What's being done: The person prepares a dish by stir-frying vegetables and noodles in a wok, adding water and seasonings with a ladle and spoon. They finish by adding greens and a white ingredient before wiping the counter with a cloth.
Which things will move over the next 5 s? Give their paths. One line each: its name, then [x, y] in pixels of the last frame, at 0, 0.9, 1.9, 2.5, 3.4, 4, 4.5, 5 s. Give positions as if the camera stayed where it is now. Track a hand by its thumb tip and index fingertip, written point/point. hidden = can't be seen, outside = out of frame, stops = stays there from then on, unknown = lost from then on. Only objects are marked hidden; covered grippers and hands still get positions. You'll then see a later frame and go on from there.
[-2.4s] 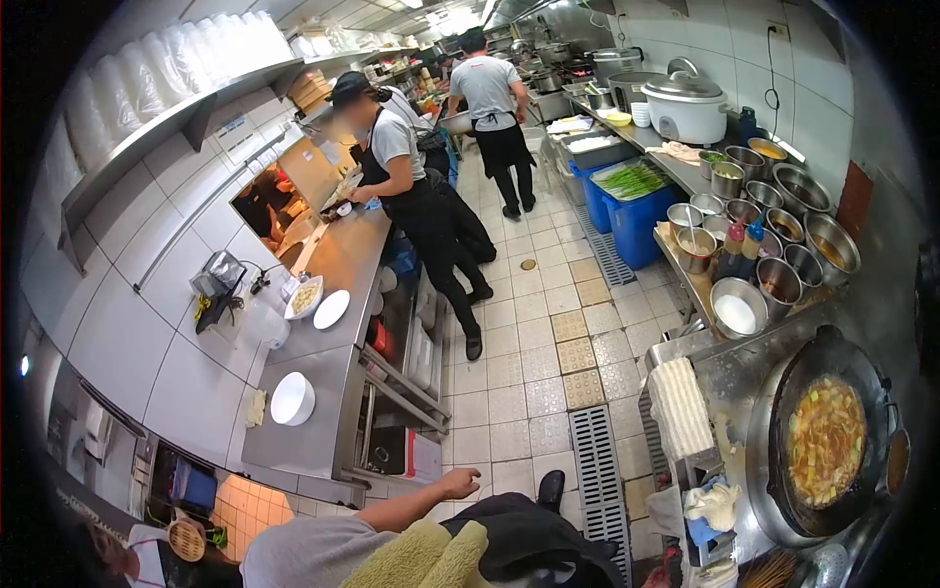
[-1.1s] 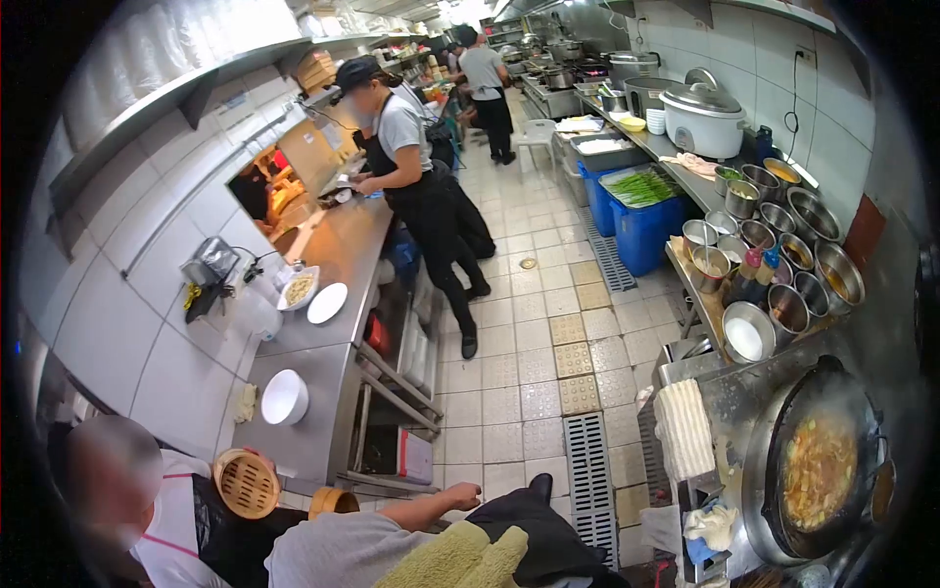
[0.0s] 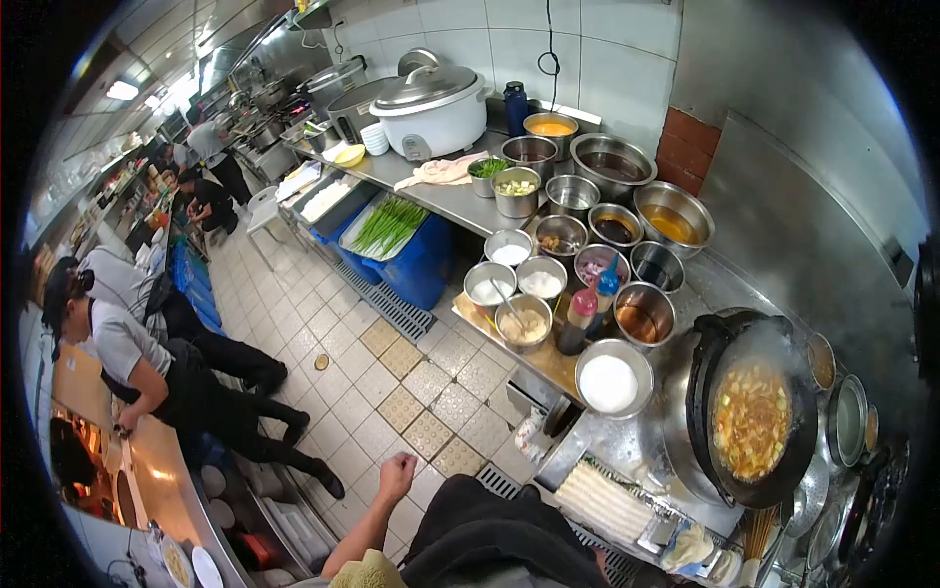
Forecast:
bunch of cut green scallions: hidden hidden hidden [484, 157] [805, 315] [742, 442] stops
left hand: [415, 457]/[413, 460] [503, 165]/[497, 155] [499, 165]/[501, 162] [475, 138]/[477, 140] [818, 329]/[817, 328] [846, 369]/[843, 364] [800, 371]/[800, 369] [790, 451]/[771, 458]
right hand: [588, 551]/[584, 556] [531, 498]/[527, 505] [464, 519]/[462, 526] [466, 539]/[463, 543] outside outside outside outside

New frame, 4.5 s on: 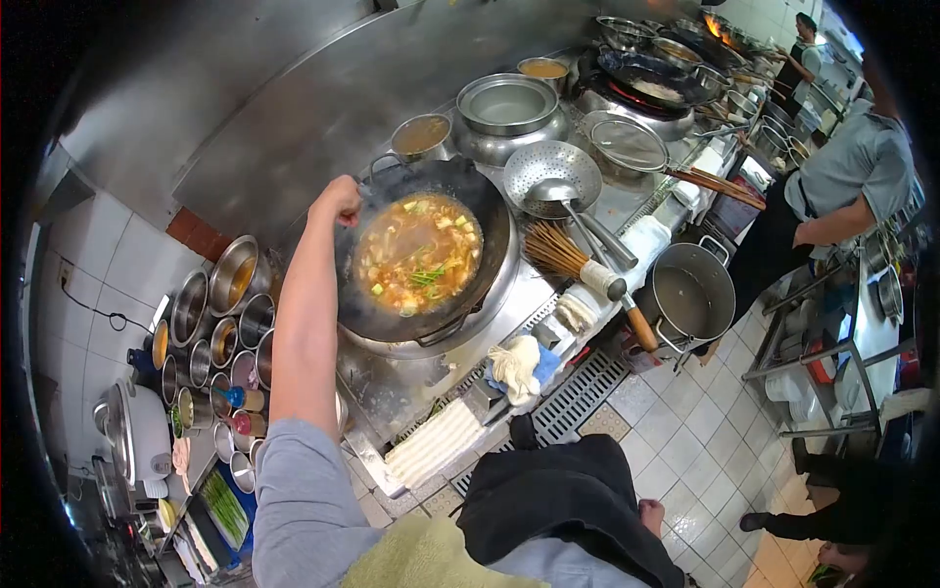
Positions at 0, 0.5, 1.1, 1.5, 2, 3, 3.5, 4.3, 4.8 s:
cream-white cloth: [515, 366] [515, 366] [517, 359] [514, 362] [509, 445] [472, 470] [485, 458] [490, 476] [499, 506]
left hand: [356, 204]/[358, 202] [374, 274]/[377, 300] [537, 362]/[502, 338] [532, 376]/[504, 349] [515, 480]/[478, 453] [497, 528]/[467, 517] [462, 526]/[450, 529] [449, 546]/[444, 522] outside/[435, 576]
right hand: [643, 501]/[639, 501] [613, 374]/[617, 376] [587, 369]/[582, 356] [601, 401]/[597, 380] [512, 477]/[500, 449] [480, 503]/[473, 487] [493, 426]/[495, 417] [495, 408]/[503, 416] [516, 389]/[529, 390]

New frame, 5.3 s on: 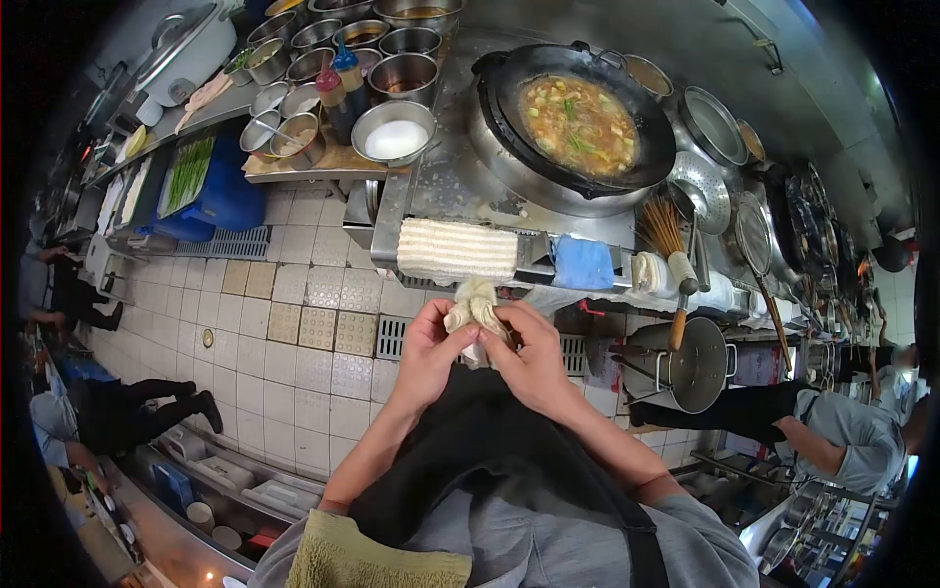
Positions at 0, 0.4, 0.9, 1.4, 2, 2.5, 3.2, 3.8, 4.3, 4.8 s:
cream-white cloth: [476, 313] [455, 311] [465, 344] [477, 361] [492, 350] [545, 323] [576, 261] [517, 243] [424, 320] [419, 340]
steel ladle with wooden handle: [692, 256] [692, 256] [692, 256] [692, 256] [692, 256] [692, 256] [699, 249] [683, 157] [487, 7] [485, 4]
left hand: [472, 328]/[462, 313] [471, 342]/[447, 315] [431, 321]/[434, 302] [456, 384]/[458, 332] [472, 332]/[502, 321] [551, 312]/[549, 308] [555, 220]/[588, 239] [491, 206]/[532, 224] [384, 304]/[436, 301] [377, 322]/[424, 316]
right hand: [491, 333]/[496, 316] [486, 366]/[478, 339] [511, 308]/[493, 310] [490, 322]/[484, 324] [483, 397]/[498, 346] [647, 325]/[641, 294] [683, 310]/[685, 309] [690, 236]/[688, 218] [501, 21]/[506, 23] [502, 6]/[501, 9]

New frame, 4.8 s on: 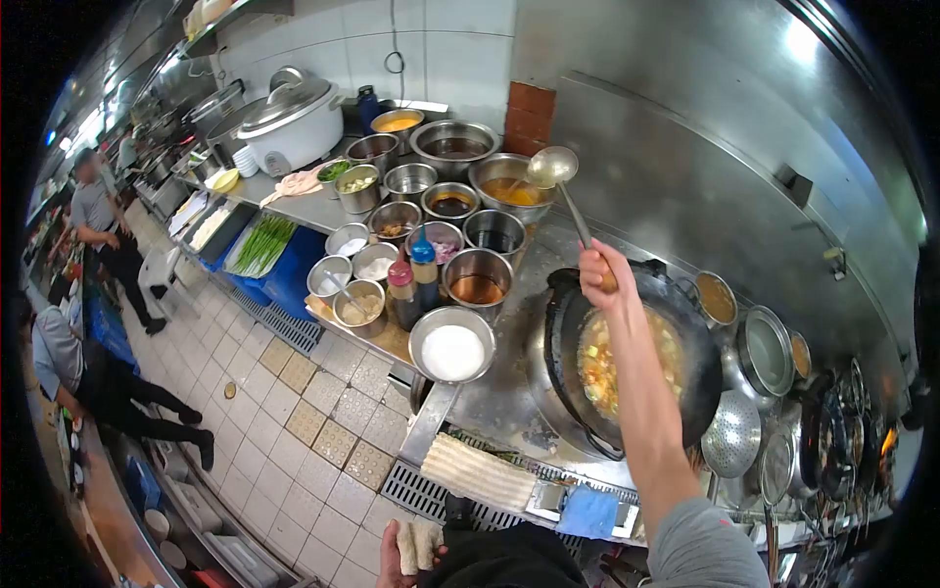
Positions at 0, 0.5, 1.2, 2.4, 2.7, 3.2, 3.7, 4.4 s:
cream-white cloth: [417, 545] [476, 533] [508, 529] [501, 542] [485, 543] [469, 537] stops
steel ladle with wooden handle: [576, 220] [664, 386] [684, 406] [675, 448] [701, 426] [679, 390] [662, 386] [663, 390]
left hand: [386, 520]/[428, 526] [455, 503]/[491, 515] [489, 498]/[525, 512] [485, 522]/[522, 527] [467, 519]/[507, 530] [461, 521]/[483, 524] [459, 517]/[481, 518] [468, 519]/[482, 518]
right hand: [590, 245]/[588, 251] [674, 450]/[674, 451] [676, 493]/[677, 466] [637, 532]/[650, 509] [673, 505]/[691, 482] [668, 460]/[685, 433] [660, 466]/[676, 433] [661, 468]/[676, 434]

